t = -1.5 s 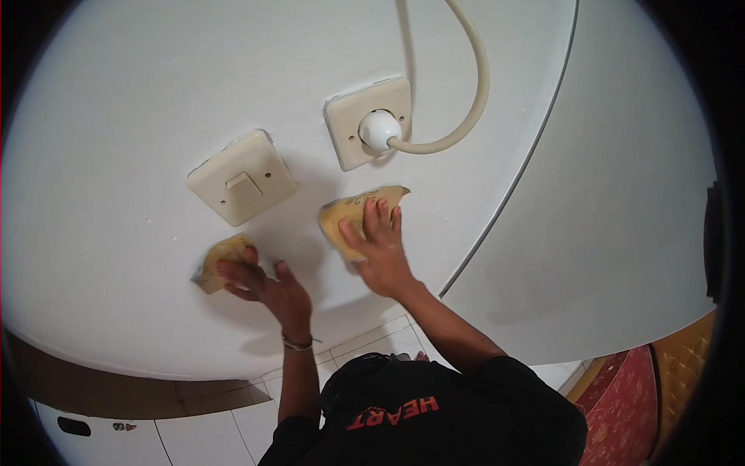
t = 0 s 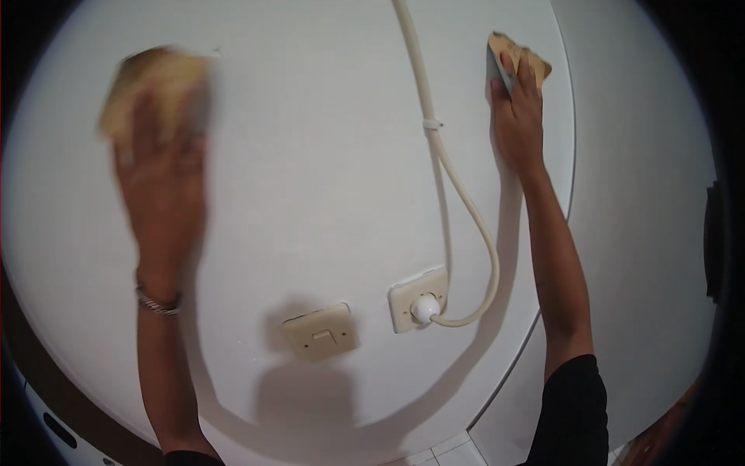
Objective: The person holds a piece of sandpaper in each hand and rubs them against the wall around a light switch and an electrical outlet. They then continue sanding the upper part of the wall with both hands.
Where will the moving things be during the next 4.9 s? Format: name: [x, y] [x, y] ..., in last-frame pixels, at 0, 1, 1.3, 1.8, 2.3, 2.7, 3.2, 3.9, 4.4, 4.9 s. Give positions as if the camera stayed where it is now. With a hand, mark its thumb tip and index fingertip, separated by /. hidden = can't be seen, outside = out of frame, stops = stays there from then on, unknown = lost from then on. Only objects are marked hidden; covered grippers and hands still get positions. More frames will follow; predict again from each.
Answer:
tan and gray sandpaper sheet: [155, 93] hidden [21, 167] [92, 164] [84, 230] [42, 269] [14, 275] stops
tan and gray sandpaper sheet: [518, 62] [152, 125] outside [144, 49] [166, 50] [168, 34] [108, 152] [52, 259] [43, 188] [94, 133]
right hand: [497, 83]/[507, 56] [179, 168]/[134, 124] outside [162, 94]/[125, 56] [188, 98]/[145, 50] [185, 78]/[154, 29] [126, 205]/[104, 165] [72, 274]/[49, 262] [64, 215]/[38, 193] [98, 195]/[104, 143]

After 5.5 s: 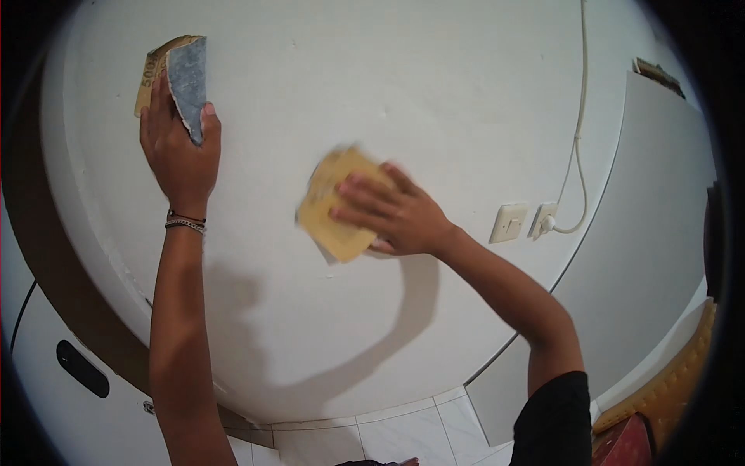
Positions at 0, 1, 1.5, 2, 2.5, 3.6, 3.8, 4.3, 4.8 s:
tan and gray sandpaper sheet: [173, 79] [186, 76] [182, 101] [289, 84] [369, 161] [328, 131] [294, 127] [364, 177] [206, 137]
tan and gray sandpaper sheet: [343, 204] [448, 143] [497, 123] [539, 108] stops
left hand: [206, 106]/[174, 76] [213, 103]/[174, 76] [226, 110]/[187, 100] [318, 127]/[286, 85] [358, 203]/[371, 173] [322, 182]/[329, 156] [321, 177]/[305, 149] [348, 219]/[354, 198] [251, 159]/[226, 115]
right hand: [372, 238]/[338, 213] [450, 179]/[446, 144] unknown

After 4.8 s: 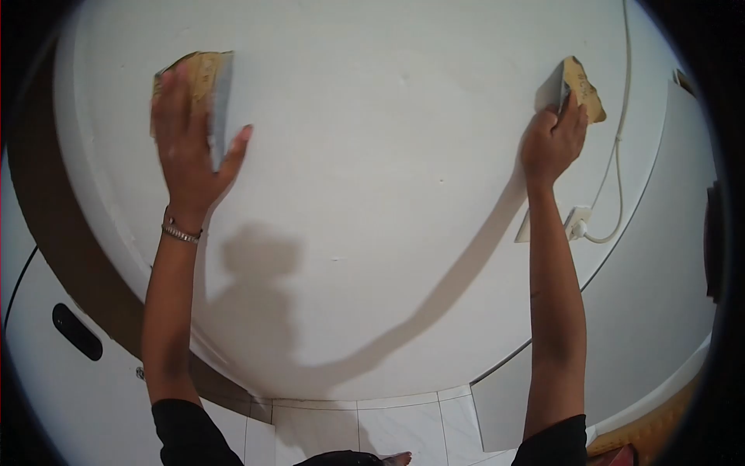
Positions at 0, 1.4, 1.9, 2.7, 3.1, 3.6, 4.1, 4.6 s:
tan and gray sandpaper sheet: [194, 99] [306, 251] [272, 231] [258, 264] [153, 189] [175, 111] [252, 60] [315, 111]
left hand: [244, 122]/[215, 75] [302, 270]/[317, 253] [268, 248]/[288, 236] [247, 266]/[231, 243] [180, 203]/[156, 183] [197, 142]/[185, 107] [255, 97]/[264, 52] [294, 131]/[327, 105]

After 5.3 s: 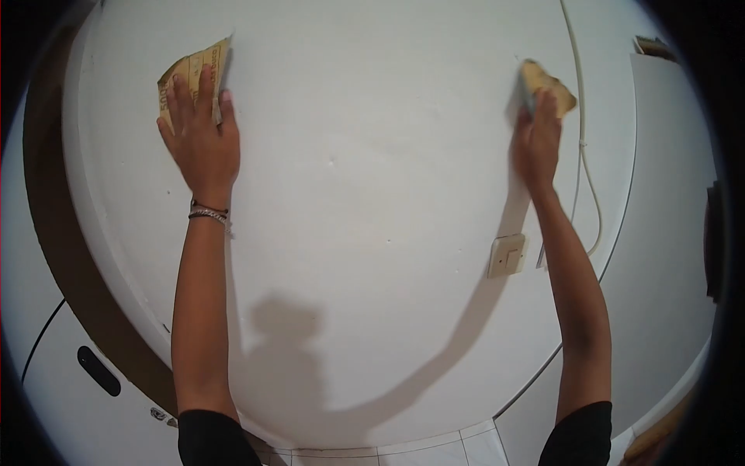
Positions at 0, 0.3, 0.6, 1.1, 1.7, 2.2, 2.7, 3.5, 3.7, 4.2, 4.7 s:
tan and gray sandpaper sheet: [194, 82] [191, 89] [186, 85] [188, 85] [189, 77] [178, 78] [176, 80] [179, 80] [185, 74] [432, 275] [448, 224]
tan and gray sandpaper sheet: [546, 90] [388, 151] [504, 40] [479, 34] [328, 107] [422, 6] [459, 4] [476, 110] [506, 101] [569, 86] [570, 87]
left hand: [227, 92]/[197, 70] [216, 100]/[198, 80] [215, 96]/[188, 77] [219, 98]/[198, 96] [220, 92]/[204, 87] [208, 93]/[182, 72] [206, 94]/[169, 71] [212, 93]/[191, 84] [216, 85]/[188, 81] [413, 278]/[436, 261] [439, 243]/[451, 214]
right hand: [524, 112]/[541, 88] [417, 197]/[381, 164] [464, 54]/[487, 27] [450, 66]/[459, 38] [363, 146]/[333, 109] [407, 51]/[405, 5] [413, 23]/outside [475, 128]/[470, 97] [547, 65]/[559, 47] [538, 66]/[547, 43] [541, 69]/[552, 47]

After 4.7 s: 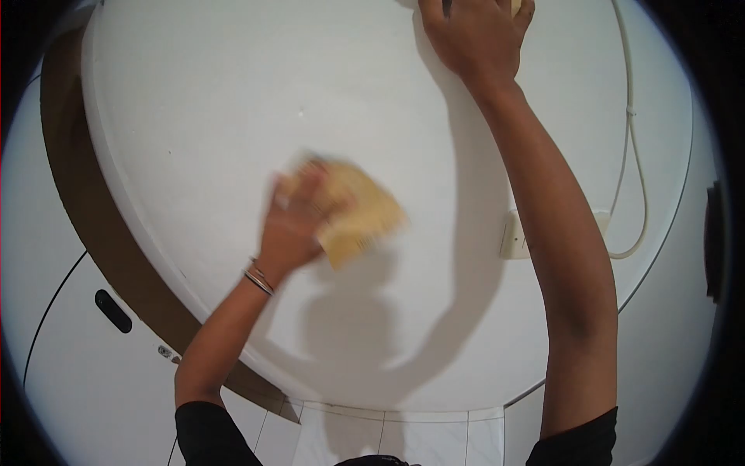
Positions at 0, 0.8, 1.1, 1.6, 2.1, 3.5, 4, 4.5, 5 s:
tan and gray sandpaper sheet: [347, 207] [367, 221] [190, 125] [193, 134] [177, 151] [193, 60] stops
tan and gray sandpaper sheet: [512, 6] outside outside outside outside outside [570, 7] [548, 15] outside
left hand: [338, 227]/[345, 196] [326, 211]/[334, 185] [220, 145]/[201, 133] [219, 146]/[199, 133] [210, 160]/[213, 162] [224, 77]/[208, 69] [223, 76]/[191, 66] [218, 79]/[179, 69] [218, 80]/[180, 67]
right hand: outside outside outside outside outside [478, 2]/outside [526, 19]/[565, 7] [498, 44]/[540, 21] outside

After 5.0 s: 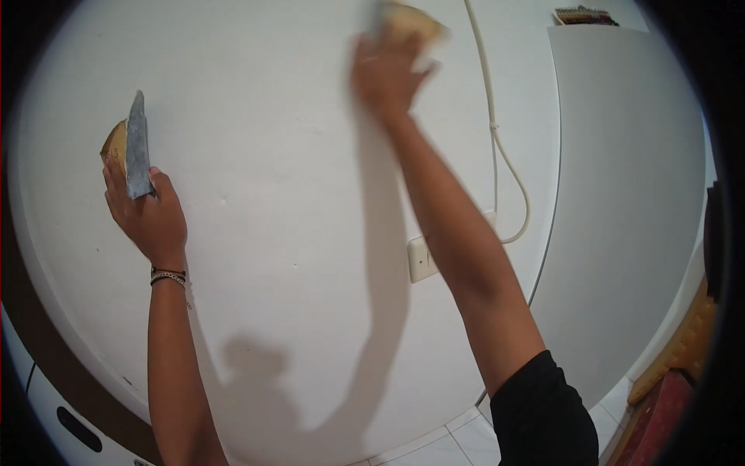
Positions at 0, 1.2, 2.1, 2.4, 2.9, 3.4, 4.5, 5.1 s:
tan and gray sandpaper sheet: [129, 148] [123, 152] [177, 134] [164, 166] [161, 168] [165, 167] outside outside
tan and gray sandpaper sheet: [411, 26] outside outside outside [110, 58] outside [474, 13] [474, 11]
left hand: [151, 171]/[115, 154] [146, 175]/[106, 155] [185, 181]/[181, 128] [173, 208]/[166, 161] [168, 211]/[160, 159] [158, 212]/[159, 158] outside outside
right hand: [359, 41]/[391, 22] [285, 3]/outside outside outside [133, 93]/[118, 60] [262, 21]/outside [463, 36]/[473, 16] [464, 38]/[473, 17]

